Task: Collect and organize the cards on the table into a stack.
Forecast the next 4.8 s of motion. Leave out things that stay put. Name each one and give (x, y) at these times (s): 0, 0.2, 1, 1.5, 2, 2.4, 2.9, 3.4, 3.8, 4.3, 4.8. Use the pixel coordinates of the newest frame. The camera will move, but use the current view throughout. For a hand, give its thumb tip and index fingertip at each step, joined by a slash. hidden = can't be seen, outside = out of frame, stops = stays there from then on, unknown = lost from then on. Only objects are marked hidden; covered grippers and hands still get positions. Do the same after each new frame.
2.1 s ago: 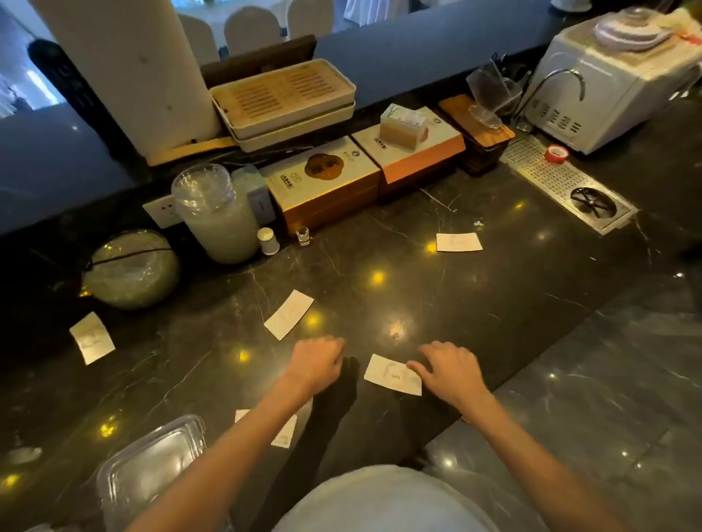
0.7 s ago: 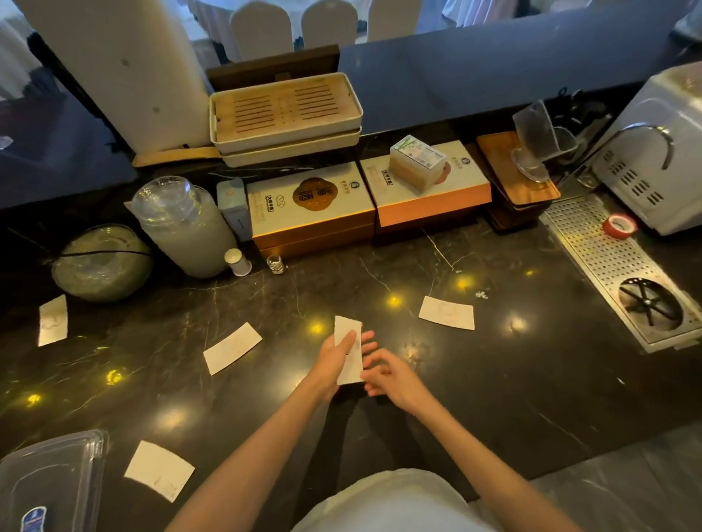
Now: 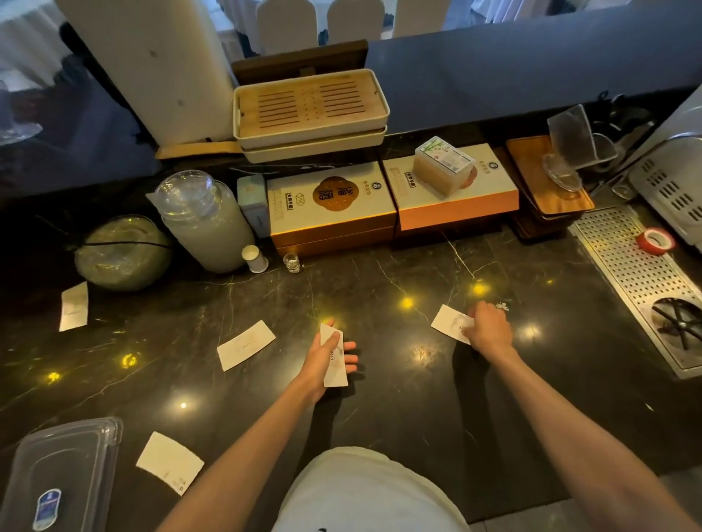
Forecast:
white paper card stack: (333, 355) (317, 370) (88, 493) (33, 484) (27, 418) (13, 364) outside (1, 410) (20, 427) (133, 397) (127, 404)
white paper card: (454, 324) (424, 336) hidden hidden hidden hidden hidden hidden hidden hidden hidden
white paper card: (170, 463) (170, 463) (166, 463) (118, 436) (62, 395) hidden hidden hidden hidden hidden hidden
white paper card: (73, 306) (73, 306) (73, 306) (73, 306) (73, 306) (73, 306) (80, 313) (1, 376) (39, 426) hidden hidden
left hand: (338, 334)/(337, 323) (323, 347)/(323, 338) (94, 465)/(105, 455) (45, 445)/(73, 444) (24, 372)/(85, 385) (6, 344)/(47, 346) (0, 367)/(13, 355) (2, 364)/(56, 384) (33, 354)/(101, 375) (152, 368)/(164, 362) (117, 364)/(144, 372)
right hand: (469, 329)/(475, 315) (435, 335)/(438, 331) (165, 469)/(185, 453) (116, 435)/(121, 419) (50, 382)/(48, 375) (20, 330)/(35, 314) (77, 318)/(102, 297) (11, 364)/(5, 358) (27, 402)/(11, 405) (211, 313)/(201, 312) (244, 343)/(246, 327)

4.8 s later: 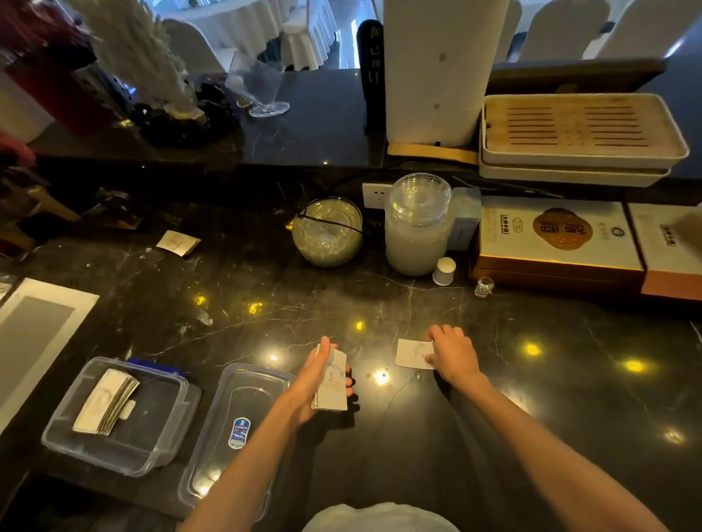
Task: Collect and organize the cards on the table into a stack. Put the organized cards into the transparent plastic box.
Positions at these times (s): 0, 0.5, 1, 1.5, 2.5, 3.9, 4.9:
white paper card stack: (331, 380) (350, 372) (344, 376) (446, 431) (302, 404) (78, 262) (172, 239)
white paper card: (417, 354) (351, 369) hidden hidden hidden hidden hidden
left hand: (330, 340)/(339, 351) (337, 339)/(348, 343) (340, 355)/(341, 349) (425, 422)/(410, 383) (281, 399)/(293, 381) (75, 265)/(86, 257) (151, 235)/(173, 237)
right hand: (426, 356)/(429, 340) (359, 367)/(367, 368) (370, 385)/(385, 378) (467, 462)/(471, 434) (319, 414)/(317, 387) (66, 244)/(79, 237) (170, 233)/(179, 230)

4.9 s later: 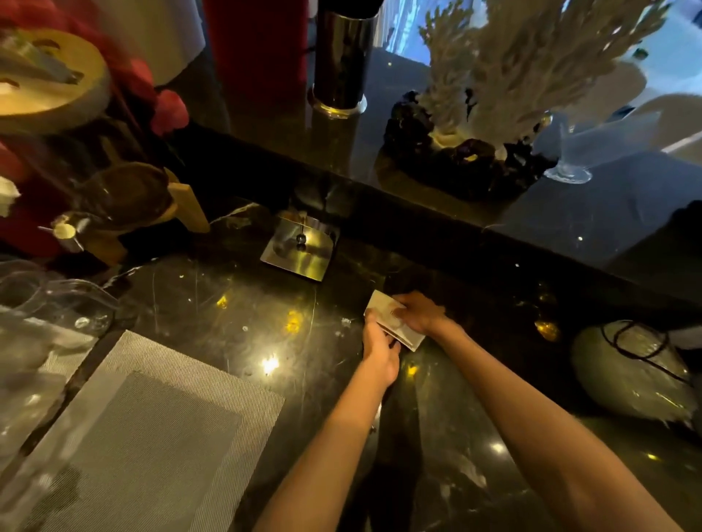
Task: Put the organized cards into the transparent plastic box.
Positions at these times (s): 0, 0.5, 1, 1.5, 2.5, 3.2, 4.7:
white paper card stack: (395, 319) (397, 346) (391, 372) (394, 376) (407, 378) (398, 390) (432, 522)
left hand: (374, 310)/(389, 313) (375, 328)/(391, 335) (391, 368)/(375, 348) (392, 398)/(388, 351) (385, 390)/(392, 359) (377, 397)/(395, 363) (411, 484)/(387, 429)
right hand: (394, 308)/(389, 299) (398, 336)/(398, 321) (396, 368)/(393, 349) (380, 401)/(406, 352) (394, 398)/(423, 351) (402, 409)/(407, 371) (414, 527)/(413, 503)

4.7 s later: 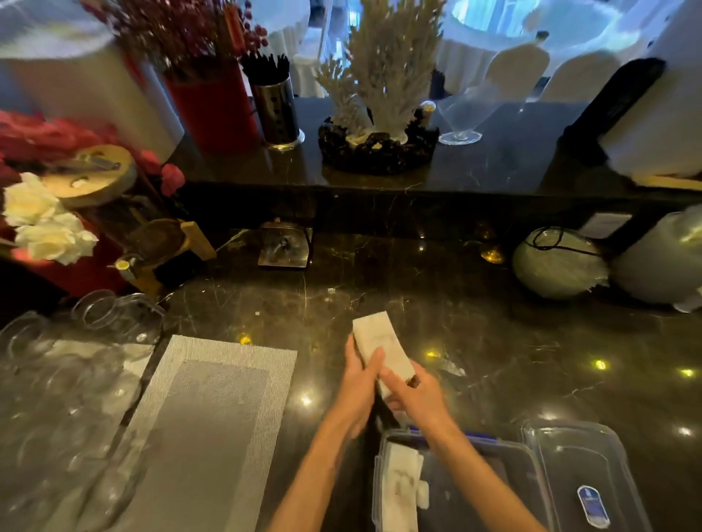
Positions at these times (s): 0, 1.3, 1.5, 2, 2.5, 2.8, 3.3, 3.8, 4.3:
white paper card stack: (383, 349) (491, 505) (504, 507) (503, 499) (507, 508) stops
clear plastic box with blue latches: (461, 488) (461, 488) (435, 486) (434, 488) (436, 488) (441, 492) (443, 493) (444, 494) (451, 496)
left hand: (381, 353)/(360, 328) (488, 493)/(468, 456) (499, 498)/(483, 463) (499, 494)/(476, 469) (487, 483)/(469, 467) (464, 491)/(434, 455) (443, 484)/(438, 475) (437, 476)/(424, 446) (380, 449)/(367, 424)
right hand: (383, 370)/(383, 362) (551, 511)/(530, 508) (550, 509)/(527, 511) (550, 510)/(526, 506) (544, 505)/(522, 498) (548, 508)/(529, 502) (548, 506)/(530, 499) (545, 507)/(531, 488) (467, 465)/(465, 437)

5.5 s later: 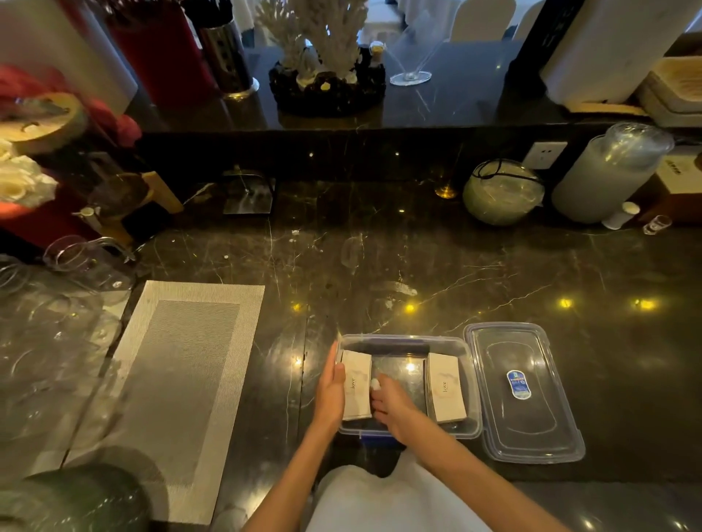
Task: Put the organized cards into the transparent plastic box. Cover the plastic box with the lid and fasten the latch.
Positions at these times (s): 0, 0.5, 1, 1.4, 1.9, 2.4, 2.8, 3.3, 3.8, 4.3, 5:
clear plastic lid with blue label: (521, 387) (521, 387) (521, 387) (522, 391) (555, 362) (441, 328) (403, 372) (405, 378) (404, 381) (403, 380) (405, 386)
left hand: (341, 360)/(338, 340) (343, 359)/(339, 343) (424, 336)/(418, 306) (514, 351)/(498, 317) (542, 316)/(531, 290) (384, 327)/(372, 318) (346, 365)/(340, 366) (345, 376)/(335, 367) (344, 381)/(333, 368) (345, 383)/(333, 369) (346, 388)/(337, 364)
right hand: (377, 373)/(364, 384) (377, 363)/(366, 366) (539, 363)/(530, 367) (594, 453)/(599, 465) (606, 423)/(607, 411) (497, 332)/(507, 312) (464, 363)/(476, 336) (469, 373)/(476, 347) (468, 373)/(477, 349) (465, 371)/(473, 347) (465, 379)/(473, 353)

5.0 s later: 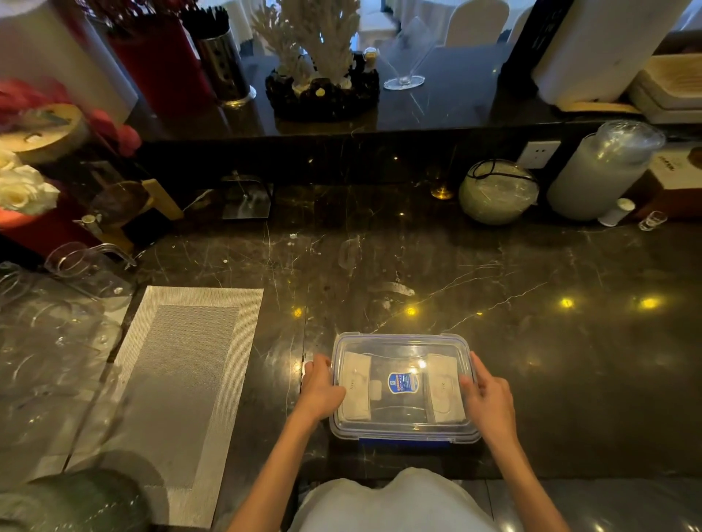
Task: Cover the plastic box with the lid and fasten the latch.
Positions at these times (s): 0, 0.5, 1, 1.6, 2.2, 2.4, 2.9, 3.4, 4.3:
left hand: (344, 388)/(335, 364) (346, 390)/(328, 344) (381, 342)/(373, 318) (377, 341)/(388, 327) stops
right hand: (462, 376)/(470, 350) (461, 377)/(481, 364) (448, 407)/(490, 400) (448, 406)/(483, 402) (443, 420)/(427, 452) (446, 418)/(423, 457) (444, 420)/(416, 462) (443, 421)/(418, 459) (429, 426)/(406, 461)

